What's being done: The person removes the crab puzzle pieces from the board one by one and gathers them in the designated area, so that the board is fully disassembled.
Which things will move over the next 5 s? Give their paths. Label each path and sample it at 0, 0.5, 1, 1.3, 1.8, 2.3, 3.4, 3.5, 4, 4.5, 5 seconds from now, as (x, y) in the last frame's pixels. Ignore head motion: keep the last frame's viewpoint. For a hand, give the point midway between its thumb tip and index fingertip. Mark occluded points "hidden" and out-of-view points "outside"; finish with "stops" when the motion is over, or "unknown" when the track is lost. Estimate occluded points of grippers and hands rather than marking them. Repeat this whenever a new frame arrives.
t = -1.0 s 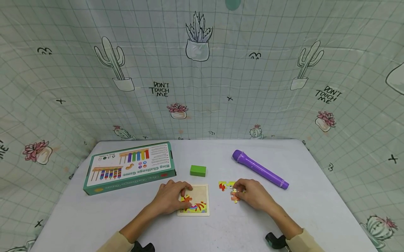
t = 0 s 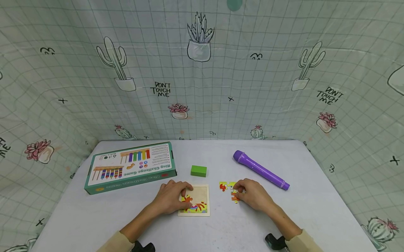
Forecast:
crab puzzle edge piece with orange arm: (187, 199) (187, 199) (187, 199) (187, 199) (187, 199) (187, 199) (192, 196) (196, 195) (223, 190) (225, 196) (224, 196)
right hand: (235, 191) (235, 192) (222, 190) (206, 196) (193, 198) (191, 197) (197, 194) (202, 192) (227, 187) (229, 192) (228, 192)

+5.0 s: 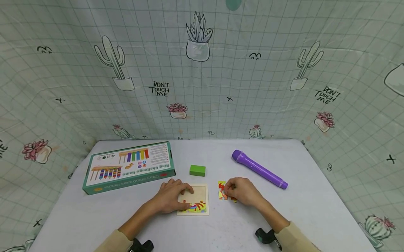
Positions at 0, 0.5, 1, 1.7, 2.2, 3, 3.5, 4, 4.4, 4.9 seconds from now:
crab puzzle corner piece with red legs: (201, 207) (201, 207) (201, 207) (201, 207) (201, 207) (202, 206) (215, 204) (244, 209) (248, 210) (250, 210)
right hand: (227, 191) (225, 192) (212, 198) (203, 204) (203, 204) (204, 202) (219, 198) (244, 202) (247, 203) (248, 203)

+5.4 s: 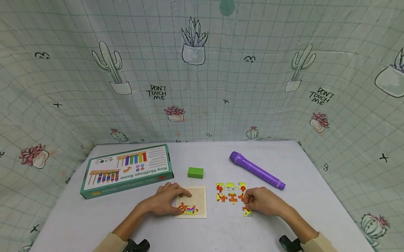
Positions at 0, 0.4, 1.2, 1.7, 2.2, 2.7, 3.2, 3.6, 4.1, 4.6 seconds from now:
right hand: (246, 205) (244, 203) (205, 202) (197, 204) stops

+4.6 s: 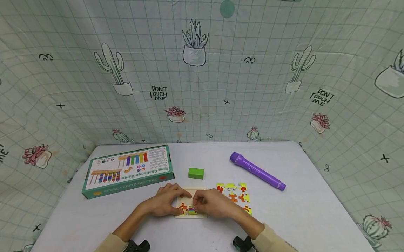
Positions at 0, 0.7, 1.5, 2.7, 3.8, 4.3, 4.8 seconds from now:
crab puzzle piece with purple stripe: (192, 210) (219, 208) (235, 210) stops
right hand: (196, 206) (223, 203) (237, 205) (227, 203) (187, 207) stops

